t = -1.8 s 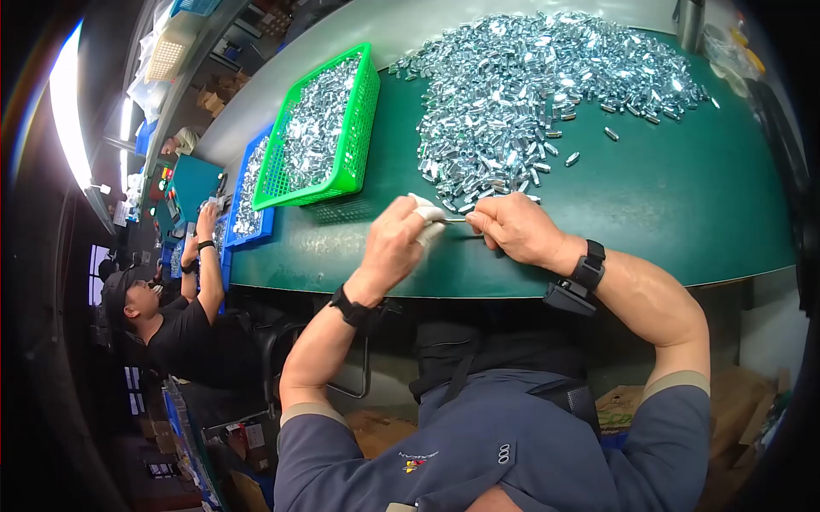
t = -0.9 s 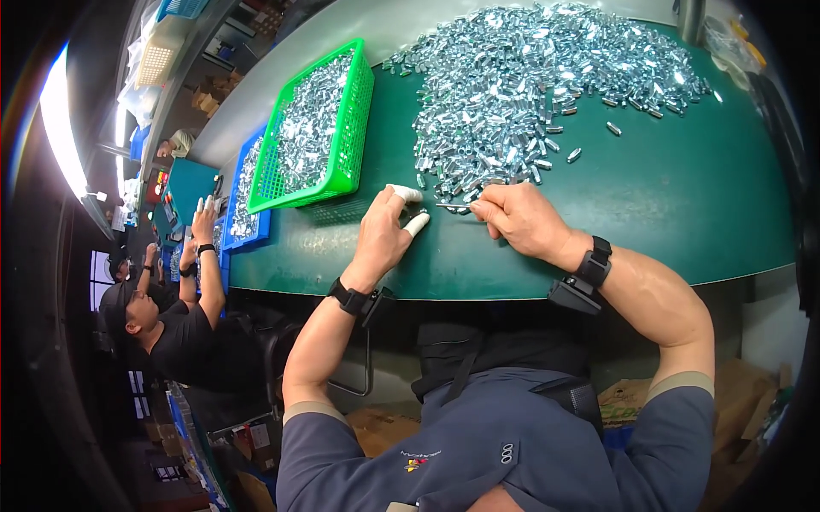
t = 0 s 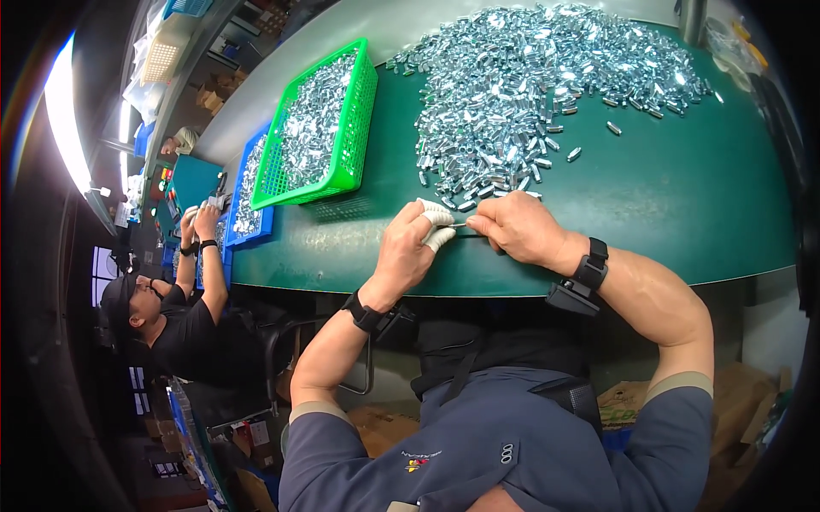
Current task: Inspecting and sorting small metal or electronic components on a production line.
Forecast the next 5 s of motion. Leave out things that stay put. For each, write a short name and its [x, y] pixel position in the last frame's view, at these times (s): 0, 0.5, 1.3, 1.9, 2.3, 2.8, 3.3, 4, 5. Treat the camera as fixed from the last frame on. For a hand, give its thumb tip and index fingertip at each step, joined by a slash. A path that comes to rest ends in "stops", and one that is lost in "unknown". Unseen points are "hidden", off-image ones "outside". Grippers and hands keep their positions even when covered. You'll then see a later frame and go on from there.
thin metal rod tool: [460, 225] [452, 204] [458, 202] [461, 211] [464, 219] [458, 198] [456, 203] [464, 222] [458, 210]
small shiny metal sleeve: hidden hidden [433, 204] [443, 209] [456, 217] hidden hidden hidden hidden
small shiny metal sleeve: hidden hidden hidden hidden hidden hidden [431, 207] [458, 220] hidden
left hand: [450, 232]/[449, 219] [357, 183]/[351, 172] [427, 214]/[426, 203] [438, 218]/[436, 206] [448, 227]/[447, 217] [409, 182]/[404, 168] [430, 215]/[425, 206] [452, 229]/[452, 218] [429, 212]/[428, 200]
right hand: [468, 224]/[485, 232] [471, 201]/[488, 220] [476, 202]/[488, 215] [473, 207]/[488, 228] [469, 214]/[486, 234] [473, 198]/[486, 219] [474, 202]/[489, 217] [470, 215]/[488, 233] [473, 207]/[491, 220]

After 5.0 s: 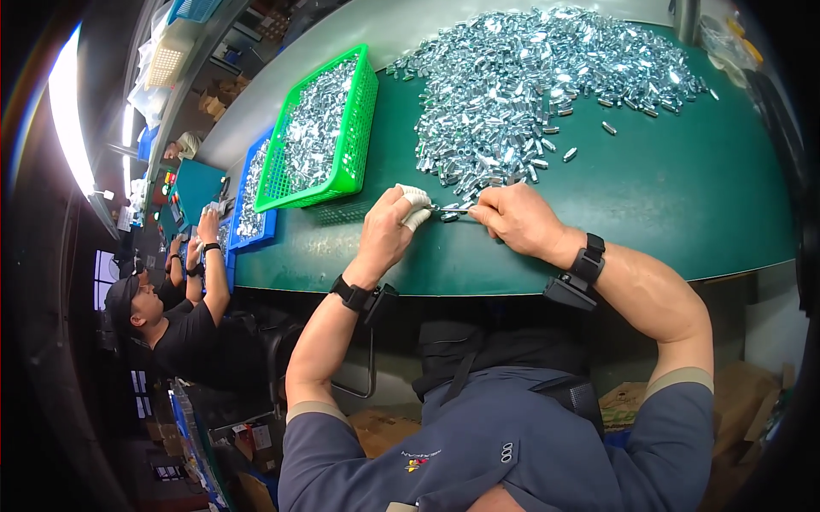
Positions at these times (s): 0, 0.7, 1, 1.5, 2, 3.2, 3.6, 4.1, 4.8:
thin metal rod tool: [456, 211] [460, 212] [460, 213] [462, 212] [458, 193] [458, 202] [461, 210] [460, 183] [452, 213]
small shiny metal sleeve: [430, 209] [445, 212] [446, 214] [453, 212] hidden hidden hidden hidden hidden
small shiny metal sleeve: hidden hidden hidden hidden hidden hidden hidden [432, 196] [433, 219]
left hand: [428, 214]/[427, 202] [444, 219]/[441, 208] [444, 221]/[442, 210] [447, 221]/[444, 212] [439, 216]/[436, 196] [428, 203]/[431, 193] [445, 217]/[444, 207] [342, 167]/[330, 154] [428, 225]/[426, 214]
right hand: [471, 208]/[489, 221] [469, 209]/[488, 221] [470, 207]/[488, 230] [467, 200]/[483, 228] [475, 184]/[486, 211] [469, 196]/[480, 216] [467, 200]/[480, 226] [476, 179]/[482, 208] [469, 205]/[480, 221]

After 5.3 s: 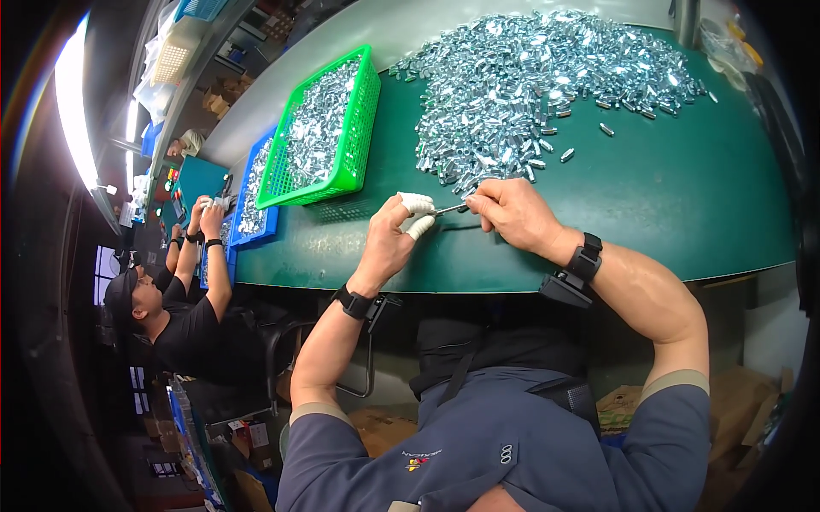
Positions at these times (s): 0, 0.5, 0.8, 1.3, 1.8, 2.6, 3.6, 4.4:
thin metal rod tool: [454, 207] [454, 207] [458, 205] [455, 203] [457, 179] [462, 174] [469, 171] [462, 180]
small shiny metal sleeve: [434, 214] [433, 211] [446, 206] [435, 202] [398, 141] hidden hidden hidden
left hand: [431, 221]/[429, 209] [429, 219]/[427, 207] [439, 214]/[437, 202] [430, 207]/[429, 196] [432, 210]/[431, 199] [412, 168]/[411, 157] [381, 153]/[380, 134] [411, 156]/[406, 150]
right hand: [469, 198]/[479, 215] [469, 198]/[481, 216] [468, 201]/[481, 223] [468, 196]/[481, 223] [476, 177]/[482, 207] [480, 174]/[486, 201] [486, 172]/[490, 196] [481, 184]/[487, 204]

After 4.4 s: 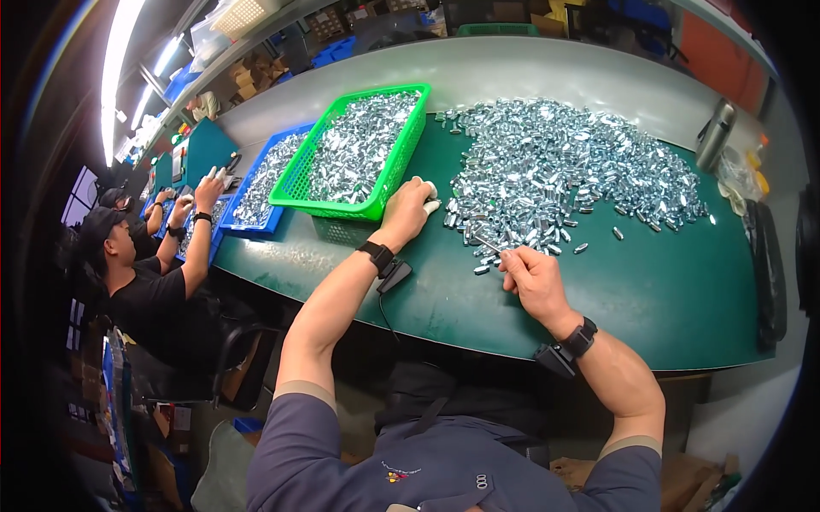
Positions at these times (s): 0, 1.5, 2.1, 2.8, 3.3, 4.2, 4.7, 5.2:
thin metal rod tool: [488, 244] [489, 265] [493, 240] [482, 256] [483, 271] [479, 256] [478, 260] [486, 275]
small shiny metal sleeve: [433, 200] [482, 265] hidden hidden hidden hidden hidden hidden
small shiny metal sleeve: hidden hidden hidden [463, 255] [477, 270] hidden hidden hidden
small shiny metal sleeve: hidden hidden hidden hidden hidden [443, 233] [463, 257] [476, 275]
left hand: [437, 204]/[434, 196] [474, 273]/[479, 263] [465, 265]/[465, 251] [460, 262]/[457, 254] [472, 276]/[472, 266] [437, 237]/[437, 227] [460, 265]/[462, 255] [473, 281]/[475, 273]
right hand: [505, 254]/[503, 272] [490, 265]/[493, 289] [511, 245]/[506, 264] [501, 257]/[498, 271] [490, 267]/[493, 288] [497, 256]/[496, 278] [495, 265]/[495, 282] [494, 270]/[498, 292]

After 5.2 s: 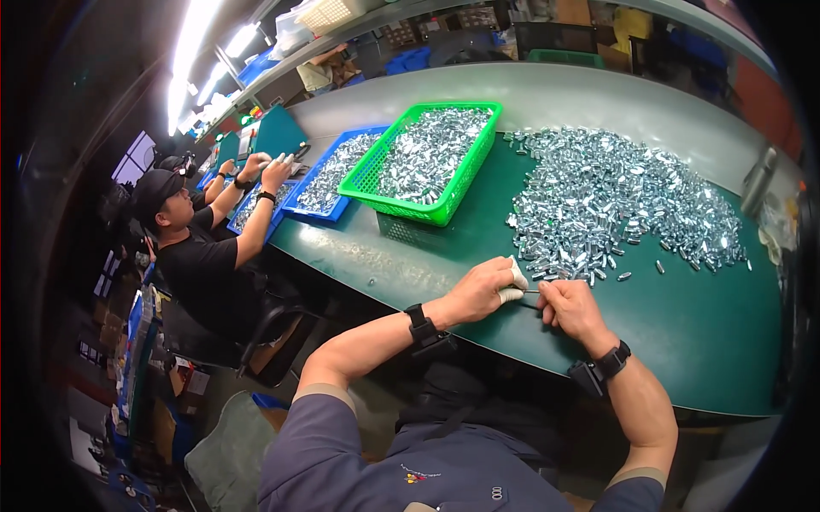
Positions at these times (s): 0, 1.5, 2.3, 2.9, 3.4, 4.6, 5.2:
thin metal rod tool: [532, 291] [533, 301] [542, 270] [526, 278] [530, 281] [530, 271] [529, 278]
small shiny metal sleeve: hidden hidden hidden [503, 272] [519, 281] hidden hidden
small shiny metal sleeve: hidden hidden hidden hidden hidden [504, 263] [517, 279]
left hand: [519, 294]/[522, 287] [527, 307]/[526, 298] [504, 264]/[511, 251] [497, 276]/[497, 266] [516, 286]/[515, 277] [502, 267]/[500, 256] [513, 283]/[518, 273]
right hand: [539, 286]/[540, 309] [533, 295]/[541, 311] [558, 266]/[555, 285] [543, 275]/[544, 290] stops

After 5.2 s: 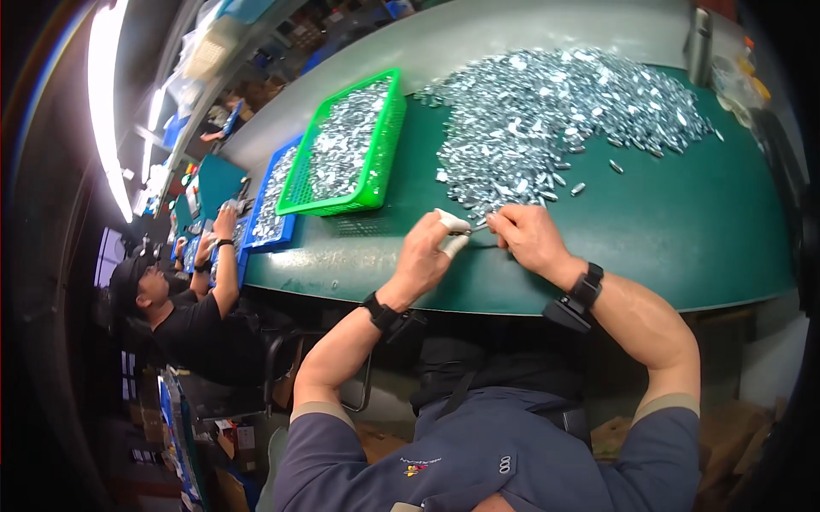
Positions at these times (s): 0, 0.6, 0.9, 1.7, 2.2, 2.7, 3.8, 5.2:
thin metal rod tool: [479, 228] [480, 227] [497, 195] [487, 206] [484, 204] [489, 216] [484, 224] [484, 231]
small shiny metal sleeve: hidden hidden hidden [441, 175] [446, 199] [468, 218] [468, 225] hidden
left hand: [466, 238]/[466, 227] [453, 233]/[454, 222] [381, 170]/[379, 154] [436, 195]/[433, 178] [443, 205]/[441, 197] [464, 223]/[462, 214] [459, 224]/[458, 215] [468, 238]/[467, 230]
right hand: [492, 216]/[498, 235] [494, 217]/[501, 243] [513, 188]/[511, 216] [504, 199]/[506, 224] [503, 202]/[505, 222] [503, 214]/[506, 228] [495, 217]/[501, 241] [488, 227]/[495, 250]

